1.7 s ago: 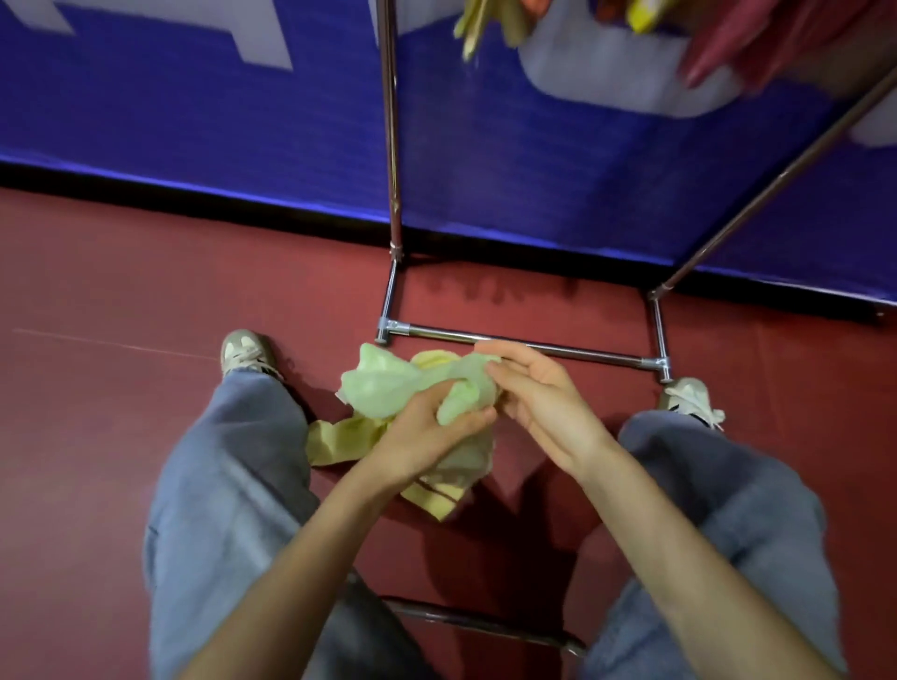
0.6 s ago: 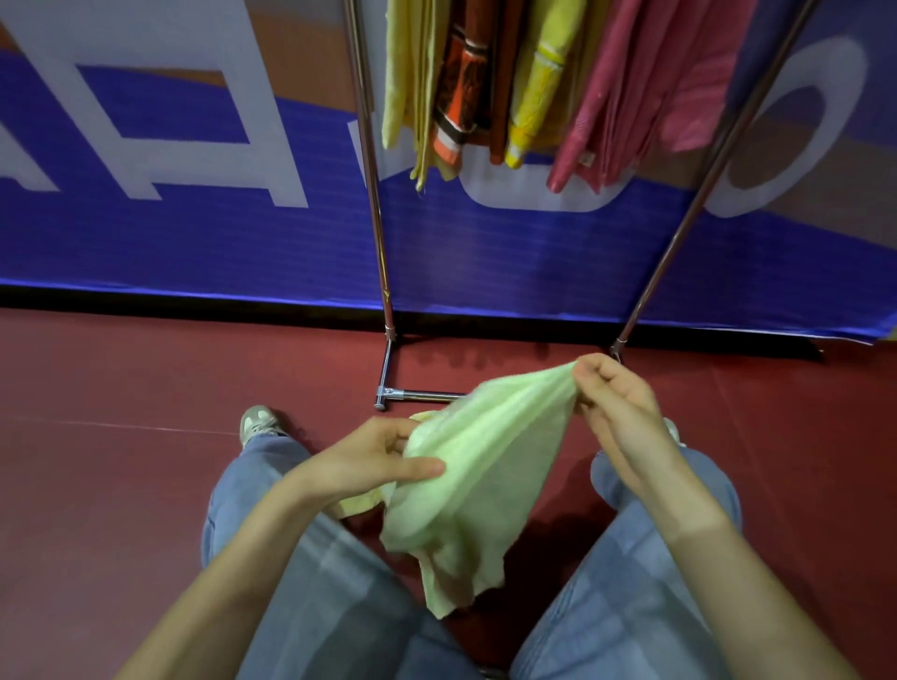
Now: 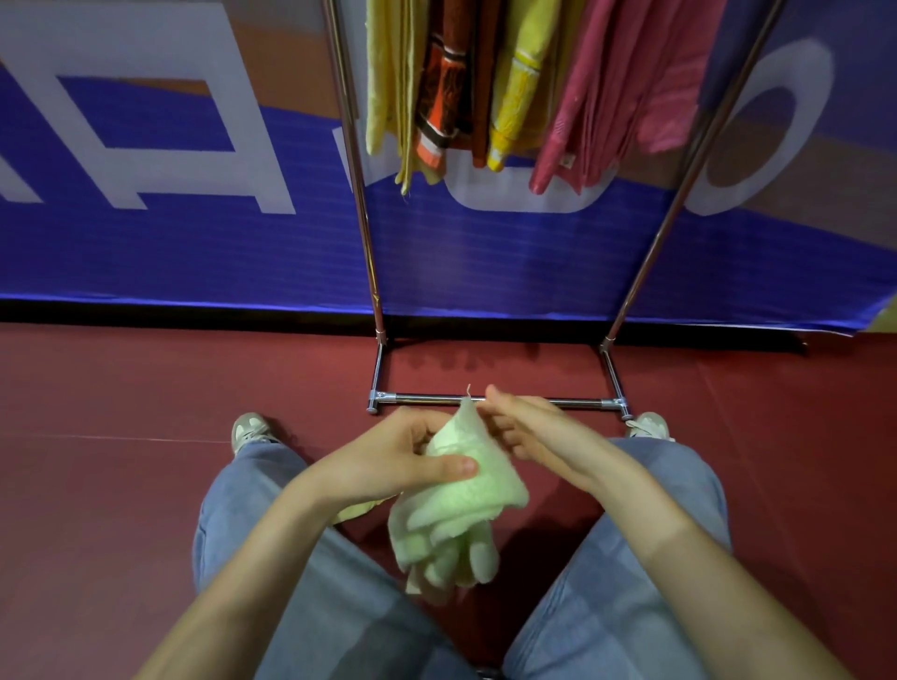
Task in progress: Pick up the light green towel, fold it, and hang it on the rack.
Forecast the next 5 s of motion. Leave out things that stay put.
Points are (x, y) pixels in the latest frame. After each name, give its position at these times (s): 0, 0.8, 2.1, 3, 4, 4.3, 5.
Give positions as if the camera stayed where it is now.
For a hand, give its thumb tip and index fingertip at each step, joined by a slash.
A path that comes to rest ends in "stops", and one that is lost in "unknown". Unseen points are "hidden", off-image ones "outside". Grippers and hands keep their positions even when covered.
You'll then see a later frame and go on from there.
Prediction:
light green towel: (455, 498) (482, 472) (451, 539) (456, 543) (495, 393) (482, 429) (485, 292)
left hand: (477, 465)/(483, 459) (440, 432)/(411, 466) (453, 431)/(467, 435) (460, 458)/(473, 448) (398, 283)/(371, 321) (407, 329)/(409, 356) (355, 137)/(354, 148)
right hand: (481, 388)/(459, 419) (569, 338)/(559, 346) (462, 476)/(432, 444) (488, 496)/(466, 463) (587, 274)/(625, 272) (557, 301)/(584, 308) (604, 102)/(652, 94)

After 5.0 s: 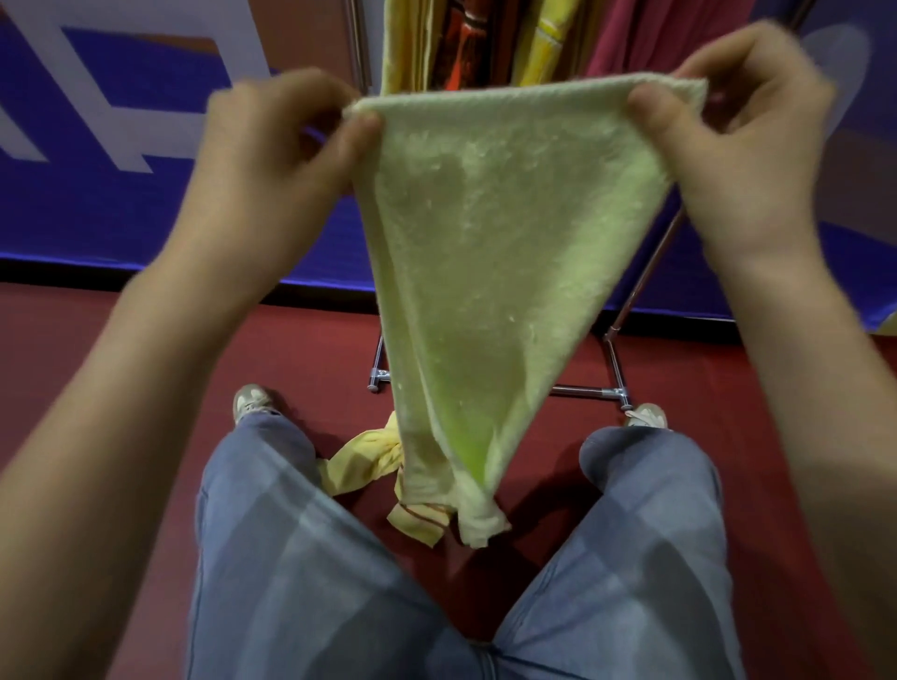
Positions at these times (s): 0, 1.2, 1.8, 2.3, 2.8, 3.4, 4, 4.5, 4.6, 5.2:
light green towel: (498, 266) (496, 398) (461, 460) (482, 442) (473, 461) (451, 384) (455, 438) (481, 446) (480, 444) (449, 409)
left hand: (372, 96)/(370, 110) (449, 276)/(457, 290) (477, 367)/(481, 348) (474, 370)/(474, 360) (493, 378)/(484, 358) (477, 253)/(478, 262) (351, 374)/(335, 390) (472, 349)/(479, 375) (488, 337)/(479, 372) (435, 273)/(436, 311)
right hand: (634, 71)/(686, 62) (548, 263)/(579, 261) (479, 393)/(473, 349) (505, 380)/(503, 376) (476, 385)/(477, 391) (469, 455)/(456, 443) (483, 422)/(485, 430) (473, 387)/(462, 389) (469, 381)/(461, 385) (519, 407)/(482, 419)

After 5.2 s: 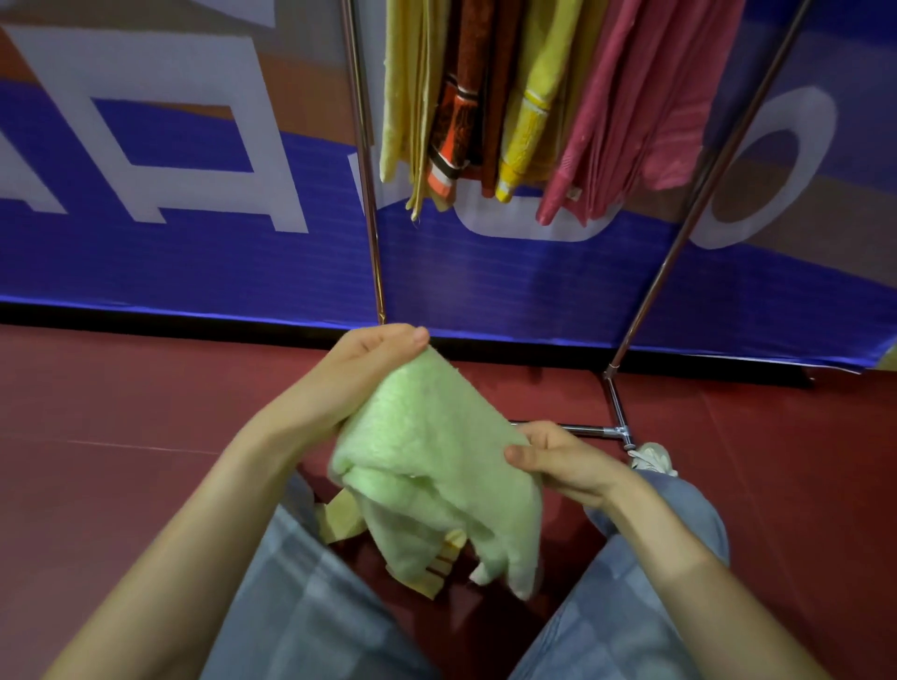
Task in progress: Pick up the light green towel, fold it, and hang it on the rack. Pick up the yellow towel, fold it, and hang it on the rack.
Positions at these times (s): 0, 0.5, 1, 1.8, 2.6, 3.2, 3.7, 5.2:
light green towel: (442, 463) (510, 458) (525, 421) (781, 211) (878, 41) (783, 8) (801, 13) hidden
left hand: (427, 331)/(428, 367) (525, 370)/(529, 407) (538, 331)/(554, 358) (843, 95)/(787, 163) outside outside outside (407, 501)/(414, 516)
right hand: (509, 461)/(476, 470) (519, 383)/(472, 382) (606, 351)/(538, 342) outside/(761, 141) outside outside outside (452, 469)/(446, 475)

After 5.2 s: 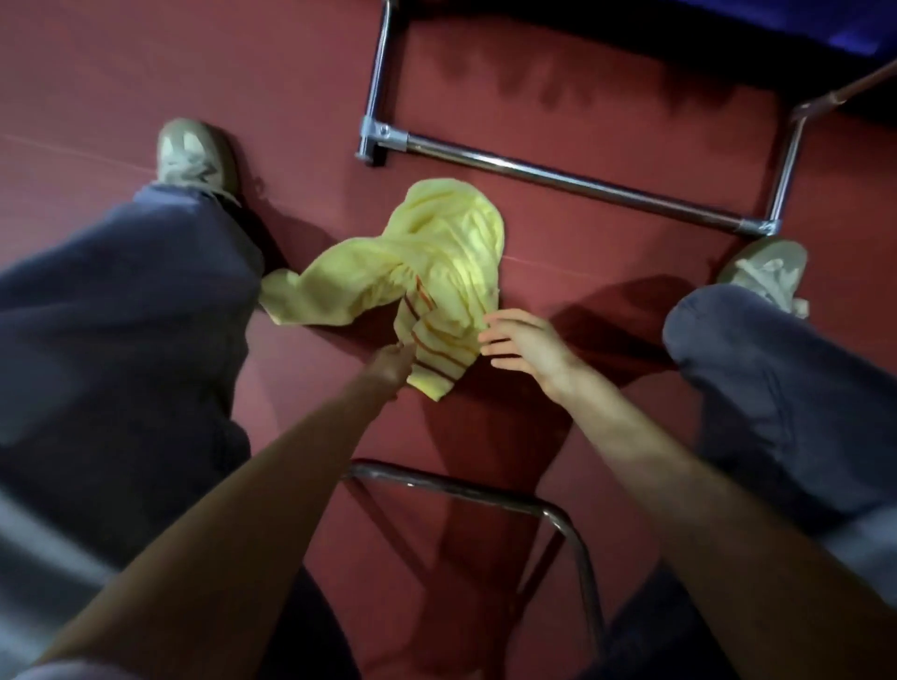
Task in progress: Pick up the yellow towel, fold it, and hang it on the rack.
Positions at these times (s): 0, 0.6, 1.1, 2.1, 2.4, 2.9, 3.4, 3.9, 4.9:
yellow towel with red and orange stripes: (421, 273) (421, 273) (429, 269) (433, 271) (452, 315) (501, 577) outside outside (669, 592)
left hand: (413, 340)/(422, 360) (416, 373)/(393, 363) (429, 367)/(400, 385) (465, 310)/(465, 308) (514, 345)/(506, 335) (640, 531)/(628, 535) outside outside (358, 505)/(362, 538)
right hand: (494, 319)/(480, 318) (473, 339)/(464, 338) (481, 340)/(467, 339) (517, 303)/(504, 295) (548, 301)/(530, 289) (667, 486)/(644, 466) outside unknown

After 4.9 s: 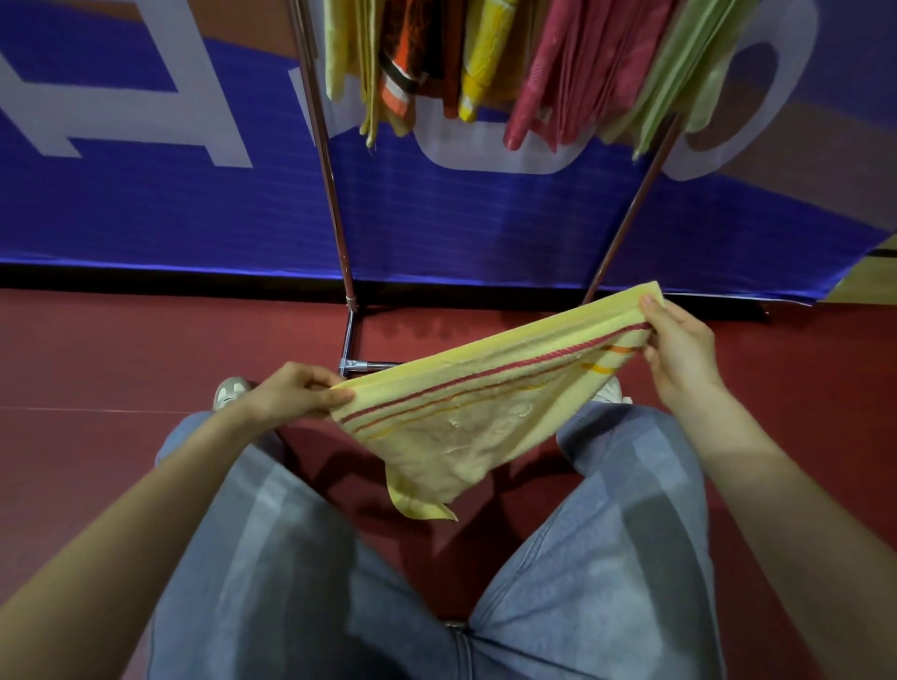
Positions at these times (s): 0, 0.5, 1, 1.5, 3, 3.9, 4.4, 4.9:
yellow towel with red and orange stripes: (476, 414) (459, 432) (429, 465) (429, 465) (481, 302) (474, 378) (472, 435) (455, 451)
left hand: (351, 395)/(354, 400) (437, 364)/(449, 364) (446, 378)/(453, 383) (423, 399)/(444, 390) (366, 162)/(383, 168) (379, 249)/(396, 259) (465, 303)/(489, 310) (475, 348)/(483, 338)
right hand: (643, 295)/(636, 292) (507, 351)/(500, 352) (439, 416)/(424, 381) (452, 431)/(442, 391) (598, 173)/(606, 180) (572, 230)/(585, 201) (484, 313)/(495, 261) (459, 388)/(464, 290)

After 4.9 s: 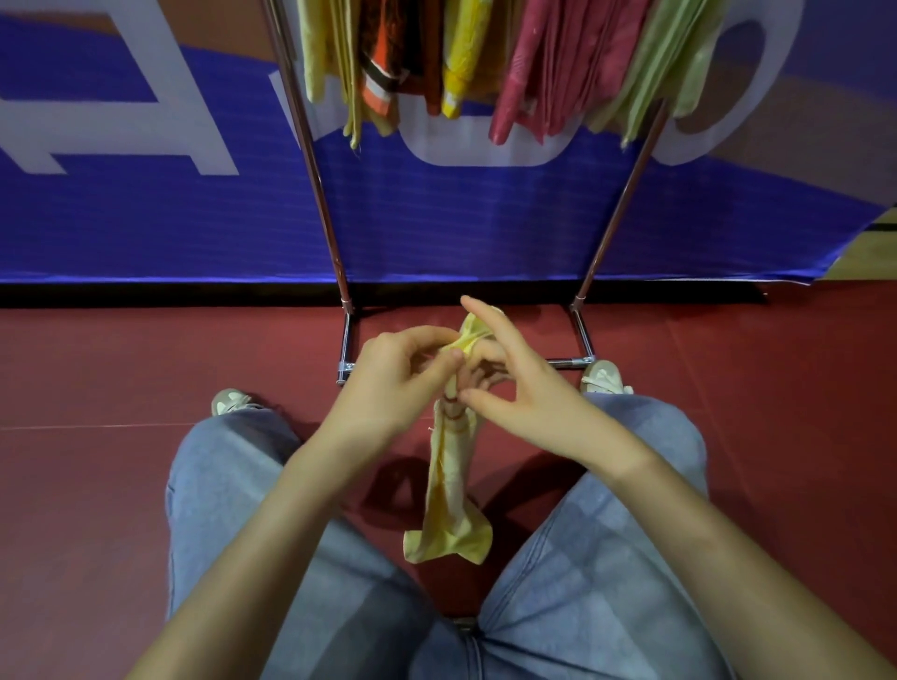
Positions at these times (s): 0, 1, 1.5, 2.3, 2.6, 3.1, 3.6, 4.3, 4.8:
yellow towel with red and orange stripes: (451, 456) (463, 442) (444, 403) (459, 451) (422, 442) (442, 433) (516, 421) (505, 627) (366, 214)
left hand: (467, 351)/(475, 340) (481, 373)/(480, 351) (460, 297)/(461, 293) (476, 360)/(456, 393) (438, 321)/(423, 362) (428, 320)/(454, 373) (548, 262)/(574, 294) (479, 314)/(537, 377) (369, 45)/(390, 81)
right hand: (453, 392)/(453, 292) (472, 350)/(481, 365) (460, 434)/(450, 423) (451, 405)/(457, 411) (451, 448)/(447, 450) (466, 378)/(446, 370) (598, 341)/(505, 361) unknown

